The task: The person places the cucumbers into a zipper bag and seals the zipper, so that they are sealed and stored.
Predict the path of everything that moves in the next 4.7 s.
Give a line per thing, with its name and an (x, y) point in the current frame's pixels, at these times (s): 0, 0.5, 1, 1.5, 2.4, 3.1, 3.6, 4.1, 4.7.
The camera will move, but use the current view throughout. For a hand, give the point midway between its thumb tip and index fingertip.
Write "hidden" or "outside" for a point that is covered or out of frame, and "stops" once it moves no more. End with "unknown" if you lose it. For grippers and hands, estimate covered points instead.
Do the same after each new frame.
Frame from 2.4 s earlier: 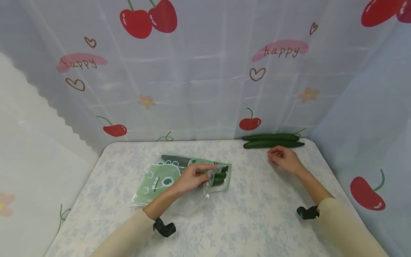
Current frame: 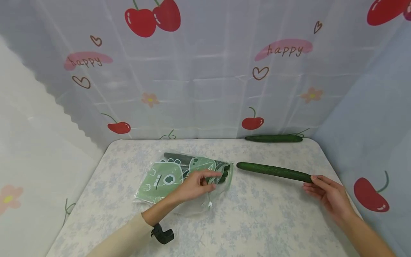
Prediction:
long green cucumber: (276, 171) (263, 184) (244, 186) (223, 185) (196, 183) (198, 185) (194, 184) stops
right hand: (313, 178) (301, 187) (279, 188) (256, 187) (227, 186) (229, 188) (226, 189) (244, 183) (276, 149)

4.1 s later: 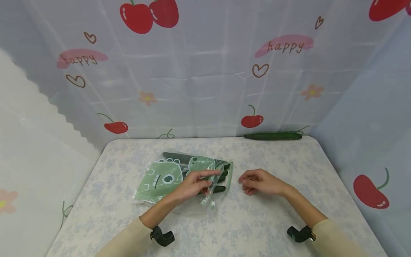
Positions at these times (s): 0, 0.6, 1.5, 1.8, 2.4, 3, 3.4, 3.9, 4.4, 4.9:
long green cucumber: (273, 136) (273, 136) (274, 136) (274, 140) (274, 149) (272, 171) (268, 189) (242, 196) (225, 199) (201, 198)
right hand: (244, 182) (275, 147) (301, 137) (300, 140) (295, 159) (306, 178) (305, 190) (281, 195) (257, 196) (233, 196)

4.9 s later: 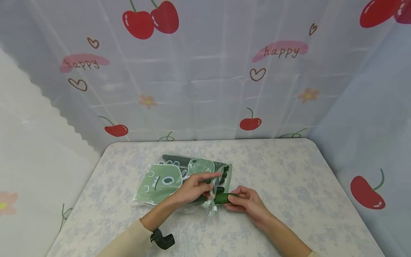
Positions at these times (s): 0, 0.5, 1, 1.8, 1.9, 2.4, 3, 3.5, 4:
long green cucumber: (200, 198) (194, 200) (188, 198) (187, 197) (187, 197) (187, 197) hidden hidden hidden
left hand: (219, 179) (219, 181) (219, 181) (219, 180) (218, 180) (219, 181) (224, 188) (232, 196) (220, 204)
right hand: (231, 198) (227, 200) (223, 198) (226, 195) (225, 195) (225, 196) (235, 185) (246, 184) (234, 211)

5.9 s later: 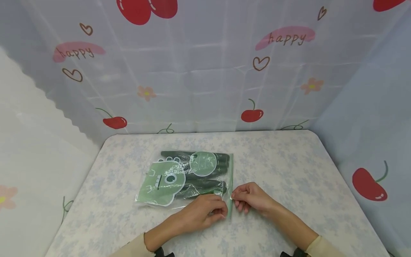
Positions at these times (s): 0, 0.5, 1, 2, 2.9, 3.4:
right hand: (233, 199) (233, 190) (233, 183) (233, 176) (234, 169) (234, 165)

